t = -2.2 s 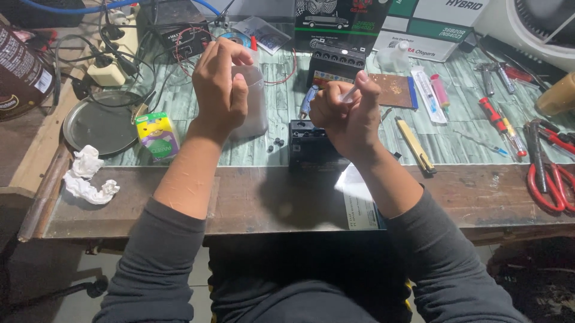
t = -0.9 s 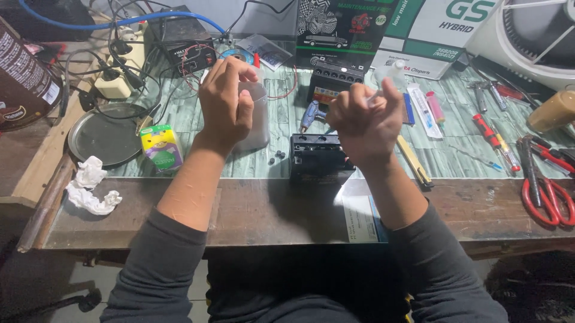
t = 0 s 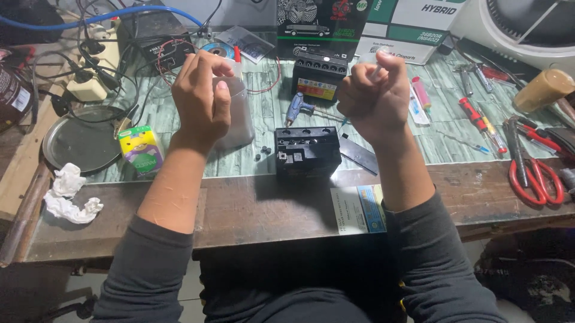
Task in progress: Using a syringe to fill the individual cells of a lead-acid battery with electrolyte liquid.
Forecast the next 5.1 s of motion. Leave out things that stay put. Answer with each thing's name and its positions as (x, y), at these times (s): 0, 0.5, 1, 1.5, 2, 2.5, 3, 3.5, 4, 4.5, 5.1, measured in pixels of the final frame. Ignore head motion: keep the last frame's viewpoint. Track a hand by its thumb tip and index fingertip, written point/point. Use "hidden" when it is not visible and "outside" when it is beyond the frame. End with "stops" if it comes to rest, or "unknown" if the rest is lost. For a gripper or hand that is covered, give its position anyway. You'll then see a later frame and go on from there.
clear plastic syringe with blue needle hub: (370, 84) (365, 89) (380, 76) (259, 23) (237, 64) (237, 62) (241, 71) (242, 69) (244, 72) (241, 75) (240, 76)
left hand: (220, 80)/(228, 74) (220, 81)/(229, 75) (211, 81)/(224, 72) (189, 82)/(191, 67) (237, 76)/(226, 68) (237, 67)/(234, 58) (249, 71)/(241, 75) (242, 65)/(236, 74) (244, 67)/(237, 84) stops
right hand: (377, 54)/(376, 93) (359, 70)/(362, 96) (394, 45)/(389, 75) (255, 28)/(245, 29) (237, 55)/(227, 70) (236, 62)/(244, 61) (232, 72)/(271, 80) (239, 66)/(272, 80) (251, 68)/(275, 85) (252, 67)/(276, 84) (248, 64)/(278, 82)

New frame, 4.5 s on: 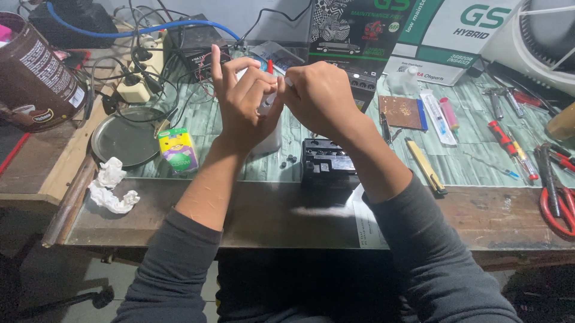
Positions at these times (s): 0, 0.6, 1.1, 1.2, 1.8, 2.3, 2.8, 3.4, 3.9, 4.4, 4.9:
clear plastic syringe with blue needle hub: (276, 88) (276, 89) (275, 90) (275, 92) (410, 29) (426, 93) (382, 125) (362, 125) (341, 125) (338, 127) (345, 123)
left hand: (280, 82)/(271, 97) (281, 79)/(271, 97) (281, 83)/(270, 96) (277, 83)/(269, 97) (267, 91)/(264, 82) (269, 92)/(267, 88) (269, 92)/(267, 90) stops
right hand: (286, 82)/(307, 98) (283, 78)/(309, 96) (283, 81)/(310, 97) (281, 87)/(308, 98) outside (478, 80)/(444, 80) (421, 102)/(390, 132) (386, 106)/(364, 133) (359, 105)/(328, 136) (353, 107)/(330, 123) (349, 104)/(338, 112)

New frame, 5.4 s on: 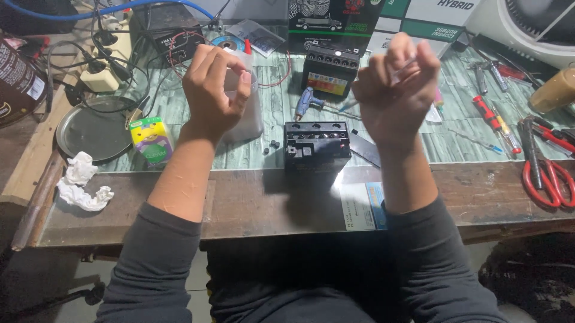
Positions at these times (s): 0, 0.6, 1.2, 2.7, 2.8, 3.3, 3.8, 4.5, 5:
clear plastic syringe with blue needle hub: (388, 81) (392, 84) (377, 88) (375, 88) (375, 88) (375, 89) (399, 71) (246, 64) (246, 63)
left hand: (243, 72)/(241, 76) (242, 72)/(240, 76) (243, 71)/(240, 74) (242, 72)/(240, 76) (242, 72)/(240, 76) (243, 72)/(241, 76) (230, 71)/(235, 69) (252, 67)/(236, 62) (255, 65)/(247, 72)
right hand: (418, 46)/(396, 74) (409, 51)/(392, 81) (382, 70)/(373, 79) (376, 76)/(374, 74) (376, 76)/(374, 73) (373, 82)/(374, 73) (425, 51)/(411, 61) (243, 50)/(237, 47) (247, 50)/(258, 52)

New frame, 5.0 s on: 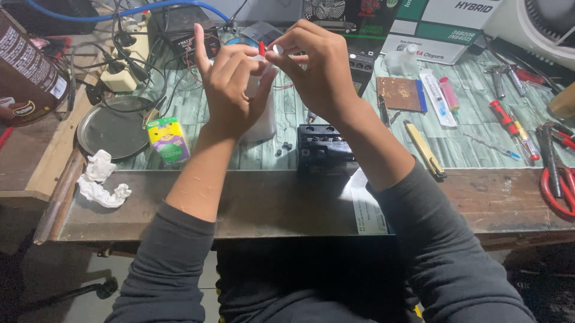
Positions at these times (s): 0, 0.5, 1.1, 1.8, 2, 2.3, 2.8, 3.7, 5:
clear plastic syringe with blue needle hub: (263, 66) (268, 62) (327, 20) (420, 90) (414, 93) (406, 97) (403, 99) (398, 101) (408, 89)
left hand: (272, 67)/(263, 74) (274, 66)/(264, 77) (241, 72)/(246, 52) (227, 67)/(240, 57) (228, 68)/(240, 58) stops
right hand: (265, 52)/(275, 54) (271, 49)/(285, 55) outside (450, 59)/(429, 95) (440, 63)/(421, 100) (430, 67)/(408, 104) (421, 75)/(404, 107) (407, 79)/(399, 98) (429, 68)/(416, 79)

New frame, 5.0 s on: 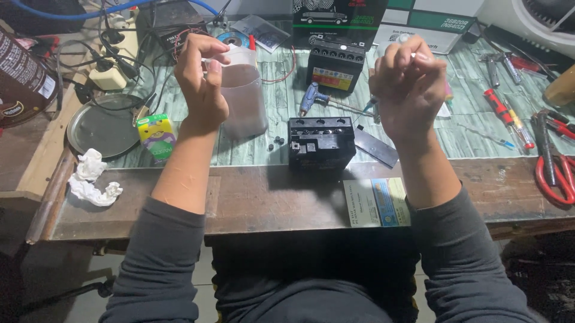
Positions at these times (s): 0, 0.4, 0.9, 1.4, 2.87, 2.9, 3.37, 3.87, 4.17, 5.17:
clear plastic syringe with blue needle hub: (395, 79) (332, 57) (247, 53) (254, 66) (253, 66) (253, 66) (259, 58) (353, 65) (414, 70) (364, 94)
left hand: (212, 61)/(225, 56) (213, 64)/(223, 55) (259, 66)/(235, 55) (263, 60)/(250, 72) (261, 61)/(254, 73) (260, 61)/(254, 73) (273, 68)/(254, 55) (221, 68)/(219, 53) (230, 70)/(231, 61) (231, 71)/(234, 65)
right hand: (415, 56)/(403, 68) (316, 56)/(314, 46) (243, 48)/(242, 40) (250, 62)/(263, 57) (263, 48)/(267, 48) (262, 48)/(267, 48) (277, 43)/(283, 29) unknown

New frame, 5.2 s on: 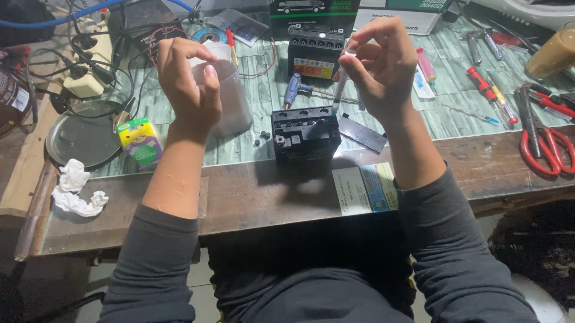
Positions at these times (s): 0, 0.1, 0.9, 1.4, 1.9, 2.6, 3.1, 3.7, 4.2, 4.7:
clear plastic syringe with blue needle hub: (342, 81) (339, 84) (345, 80) (356, 72) (355, 75) (357, 73) (357, 74) (358, 76) (360, 76) (384, 39)
right hand: (342, 56)/(359, 44) (338, 62)/(347, 52) (348, 49)/(338, 89) (359, 44)/(350, 78) (355, 53)/(345, 73) (359, 53)/(351, 68) (360, 54)/(352, 68) (362, 56)/(359, 61) (362, 63)/(364, 58) (405, 19)/(395, 16)

